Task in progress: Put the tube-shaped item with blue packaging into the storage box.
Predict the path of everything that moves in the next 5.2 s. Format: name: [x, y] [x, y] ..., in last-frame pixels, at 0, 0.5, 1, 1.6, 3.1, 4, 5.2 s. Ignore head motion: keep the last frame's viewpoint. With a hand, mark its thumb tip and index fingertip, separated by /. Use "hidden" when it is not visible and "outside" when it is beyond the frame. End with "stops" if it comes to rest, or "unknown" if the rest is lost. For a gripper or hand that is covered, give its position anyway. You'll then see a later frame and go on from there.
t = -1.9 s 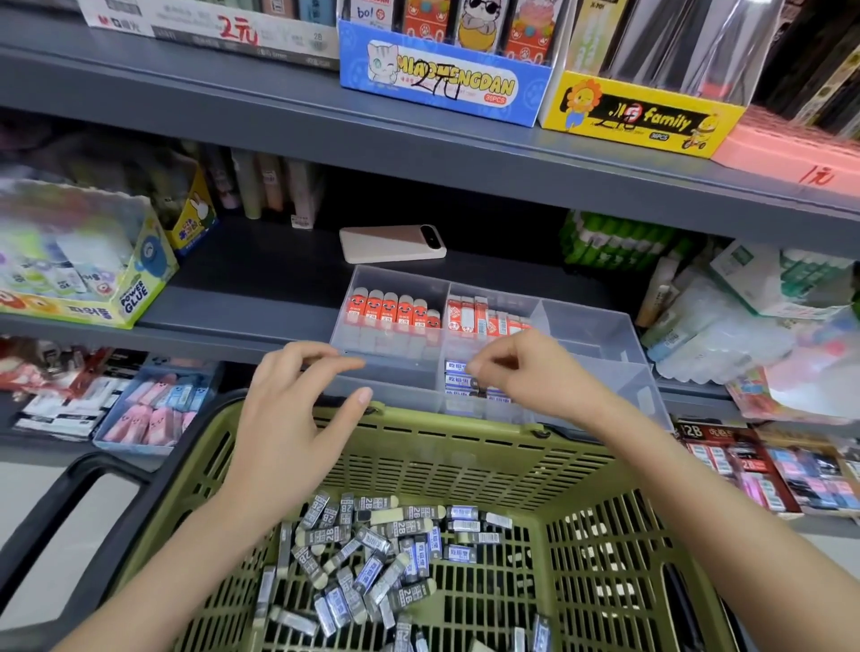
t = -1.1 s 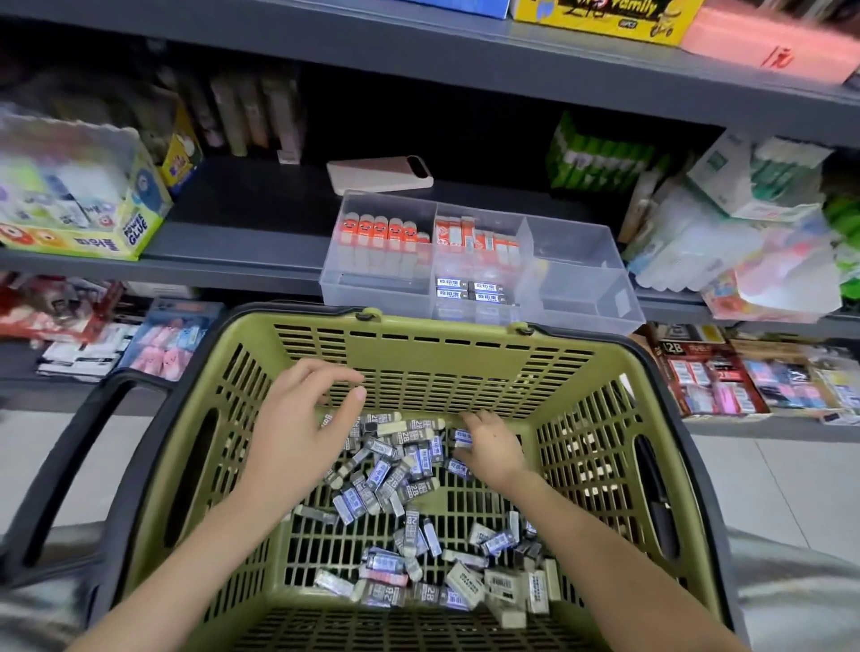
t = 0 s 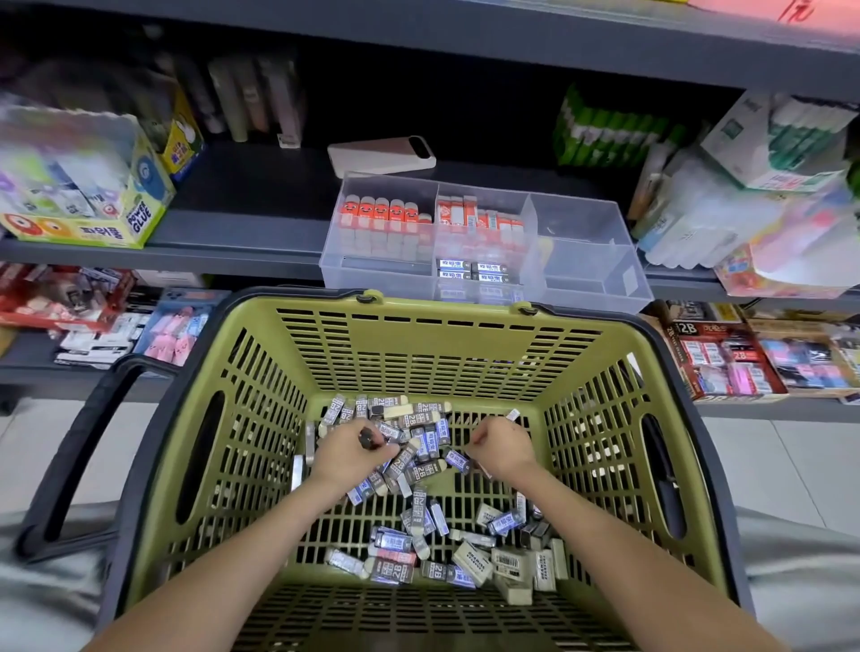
blue-sleeved eraser: hidden hidden hidden hidden [421, 445] [446, 343] [460, 269]
blue-sleeved eraser: hidden hidden hidden hidden hidden [392, 351] [382, 232]
blue-sleeved eraser: hidden hidden hidden hidden hidden [356, 382] [341, 271]
left hand: [399, 443]/[382, 442] [386, 456]/[378, 451] [382, 433]/[376, 442] [431, 446]/[428, 420] [390, 418]/[382, 408] [391, 343]/[397, 336] [373, 217]/[378, 213]
right hand: [471, 442]/[473, 451] [425, 436]/[447, 412] [434, 453]/[452, 447] [425, 447]/[428, 429] [412, 459]/[416, 456] [449, 344]/[420, 328] [457, 255]/[466, 268]

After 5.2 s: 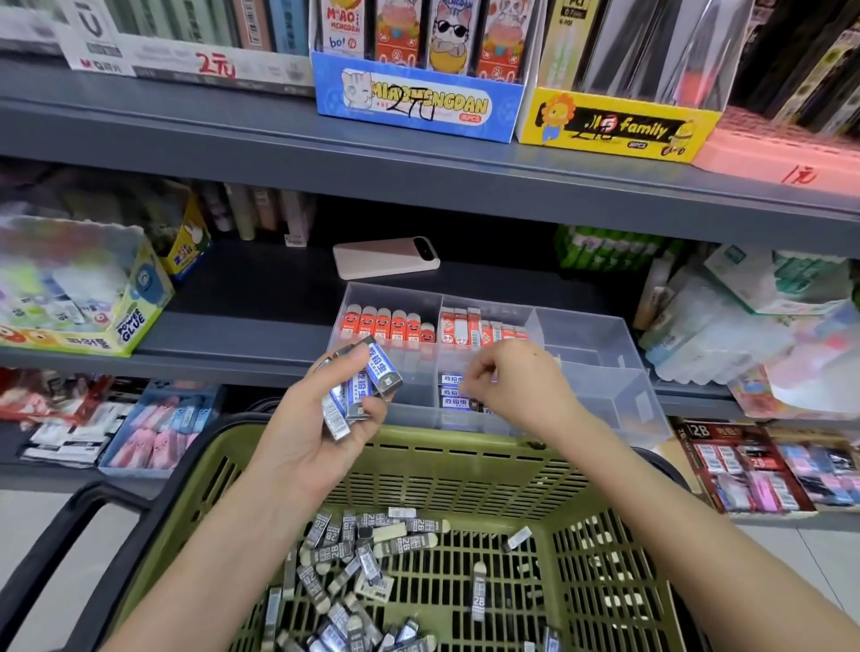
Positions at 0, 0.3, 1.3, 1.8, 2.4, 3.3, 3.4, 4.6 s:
blue-sleeved eraser: [382, 367] [419, 382] [459, 384] stops
blue-sleeved eraser: [359, 389] [391, 398] [378, 393] [471, 350] [460, 371] stops
blue-sleeved eraser: hidden hidden hidden [376, 376] [363, 386] [476, 364] [505, 391] hidden
blue-sleeved eraser: hidden hidden hidden [366, 399] [350, 407] [389, 419] [371, 418] [419, 401]
blue-sleeved eraser: [335, 415] [367, 423] [350, 422] [354, 419] [336, 428] [370, 436] [352, 437] [409, 430]
left hand: [372, 358]/[378, 348] [422, 367]/[411, 350] [382, 357]/[385, 353] [370, 348]/[384, 343] [355, 363]/[368, 353] [397, 371]/[423, 348] [378, 373]/[403, 346] [403, 339]/[456, 345]
right hand: [461, 377]/[470, 390] [415, 378]/[419, 361] [445, 354]/[450, 383] [476, 362]/[477, 346] [481, 363]/[471, 365] [475, 376]/[479, 372] [509, 395]/[512, 384] [415, 415]/[423, 419]

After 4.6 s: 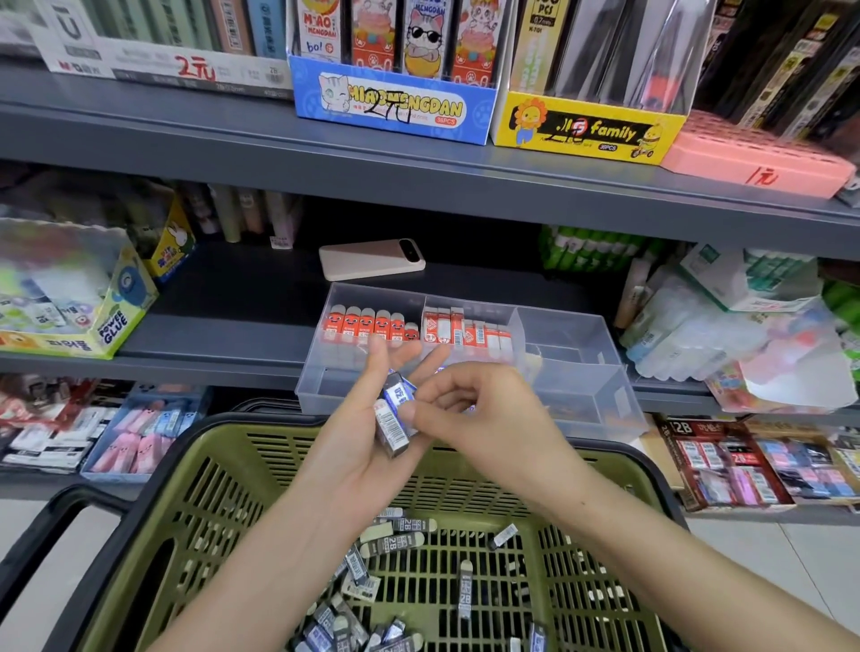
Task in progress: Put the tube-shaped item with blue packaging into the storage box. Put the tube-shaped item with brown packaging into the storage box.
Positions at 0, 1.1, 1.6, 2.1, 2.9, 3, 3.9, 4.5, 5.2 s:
blue-sleeved eraser: [400, 398] [480, 391] [480, 393] hidden hidden hidden hidden hidden hidden
blue-sleeved eraser: hidden [400, 405] [497, 347] [480, 385] hidden hidden hidden hidden [481, 389]
blue-sleeved eraser: [390, 426] [358, 452] [379, 427] [398, 423] [498, 366] [497, 369] [492, 372] [488, 377] [481, 376]
left hand: [382, 336]/[436, 343] [402, 372]/[424, 365] [396, 360]/[422, 370] [398, 413]/[411, 383] [499, 417]/[490, 369] [504, 427]/[493, 375] [488, 438]/[475, 409] [499, 425]/[493, 374] [449, 424]/[441, 404]
right hand: [395, 411]/[402, 415] [453, 353]/[458, 366] [496, 347]/[494, 326] [486, 372]/[474, 377] [503, 358]/[499, 349] [502, 360]/[499, 356] [512, 391]/[498, 364] [516, 392]/[500, 355] [509, 394]/[506, 385]

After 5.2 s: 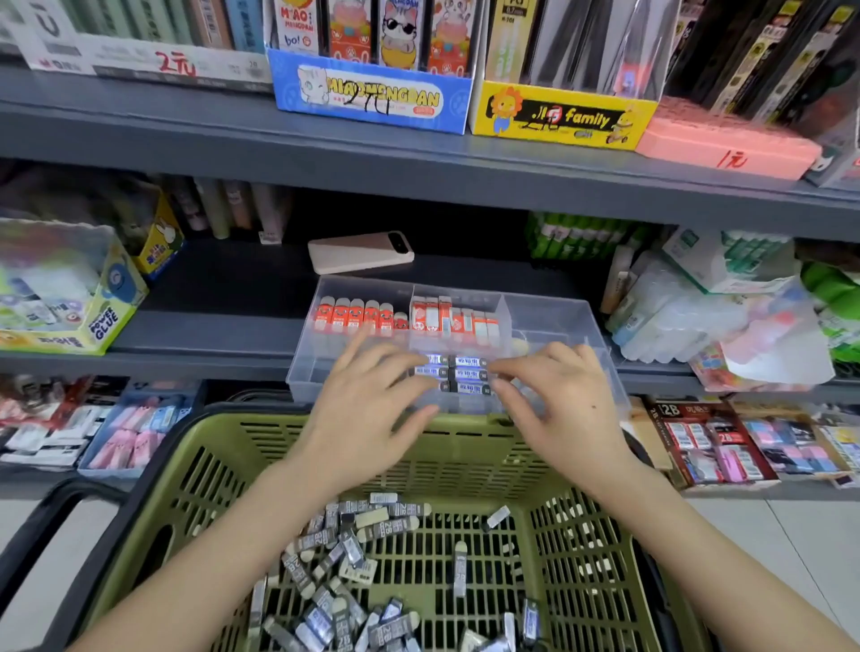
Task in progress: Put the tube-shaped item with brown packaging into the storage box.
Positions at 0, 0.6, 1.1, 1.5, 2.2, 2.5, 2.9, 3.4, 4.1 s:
left hand: [437, 406]/[430, 388] [318, 518]/[318, 511] [308, 510]/[318, 501] [370, 540]/[370, 526] [338, 520]/[330, 522] [316, 535]/[314, 533] [320, 538]/[306, 550] [280, 498]/[269, 499] [306, 495]/[287, 485]
right hand: [494, 375]/[492, 367] [447, 569]/[467, 542] [408, 525]/[405, 501] [321, 589]/[314, 574] [367, 543]/[370, 554] [366, 535]/[356, 522] [395, 556]/[401, 572] [330, 550]/[311, 516] [318, 521]/[321, 516]

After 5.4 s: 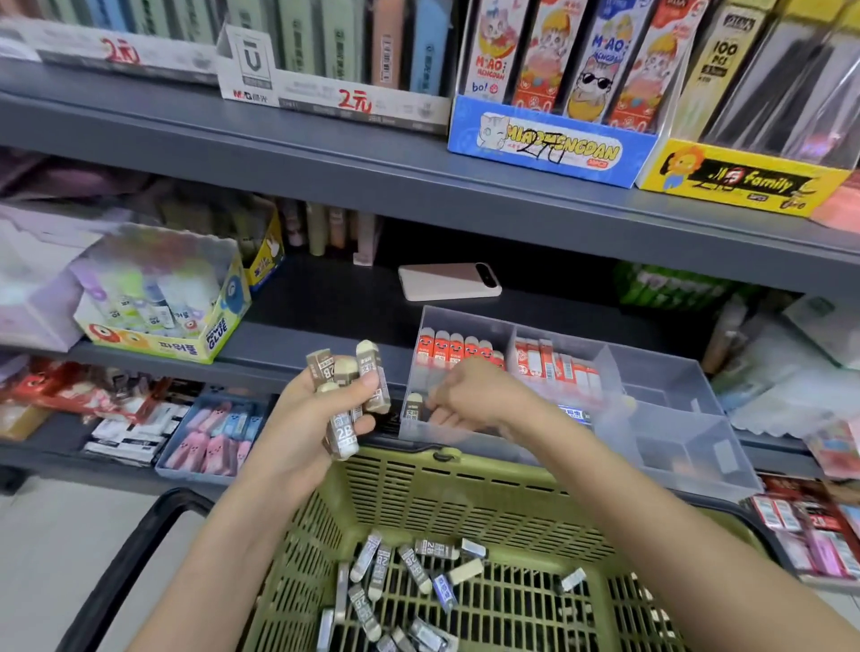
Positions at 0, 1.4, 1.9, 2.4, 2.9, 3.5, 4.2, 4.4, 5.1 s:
brown-sleeved 2B eraser: [372, 376] [431, 407] stops
brown-sleeved 2B eraser: [340, 428] [336, 432] [359, 423] [437, 377] [466, 414] [446, 412] hidden hidden [450, 414]
brown-sleeved 2B eraser: hidden hidden hidden [357, 426] [354, 428] [359, 429] [363, 424] [411, 407] [463, 413]
brown-sleeved 2B eraser: hidden hidden hidden [349, 390] [349, 390] [356, 389] [369, 387] [369, 392] [384, 399]
brown-sleeved 2B eraser: [322, 368] [310, 373] [322, 373] [310, 378] [310, 375] [317, 374] [319, 374] [324, 373] [340, 384]
left hand: [380, 382]/[372, 369] [352, 364]/[354, 368] [350, 350]/[367, 363] [315, 345]/[361, 360] [318, 342]/[362, 359] [328, 344]/[370, 360] [336, 355]/[369, 357] [340, 357]/[365, 359] [372, 365]/[392, 370]
right hand: [435, 395]/[430, 408] [432, 412]/[442, 406] [399, 389]/[402, 399] [438, 395]/[453, 400] [454, 397]/[492, 411] [464, 398]/[443, 405] [367, 443]/[377, 434] [427, 397]/[434, 382] [473, 399]/[454, 389]

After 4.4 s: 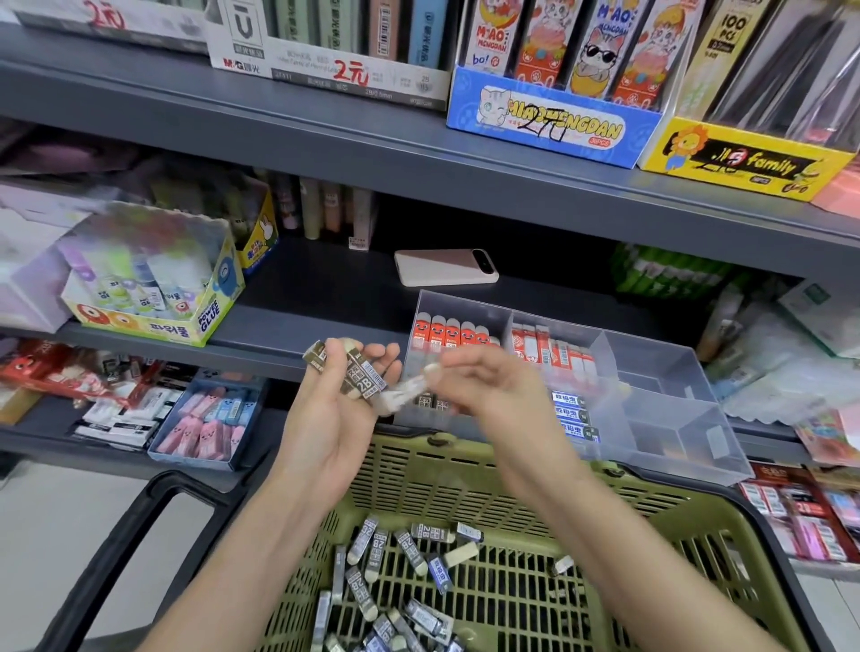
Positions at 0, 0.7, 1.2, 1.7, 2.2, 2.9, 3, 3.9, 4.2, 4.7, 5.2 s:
brown-sleeved 2B eraser: [407, 390] [459, 398] [460, 399] [461, 400] [461, 400] hidden hidden hidden hidden hidden hidden
brown-sleeved 2B eraser: [364, 375] [380, 382] [428, 404] [487, 404] [494, 411] stops
brown-sleeved 2B eraser: [318, 356] [335, 366] [378, 381] [364, 374] [389, 354] [479, 376] [502, 366] [487, 377] [478, 393] [480, 395] [477, 404]
left hand: [335, 340]/[361, 342] [367, 347]/[388, 353] [418, 363]/[410, 386] [368, 359]/[370, 361] [390, 356]/[402, 345] [495, 350]/[442, 343] [508, 335]/[463, 335] [481, 425]/[468, 429] [474, 423]/[454, 431] [472, 424]/[455, 430] [473, 414]/[461, 434]
right hand: [423, 380]/[430, 365] [469, 385]/[450, 374] [406, 406]/[388, 359] [464, 399]/[471, 389] [476, 347]/[473, 359] [493, 401]/[488, 373] [497, 398]/[489, 350] [481, 359]/[488, 349] [466, 374]/[481, 367] [470, 369]/[479, 365] [469, 374]/[471, 379]

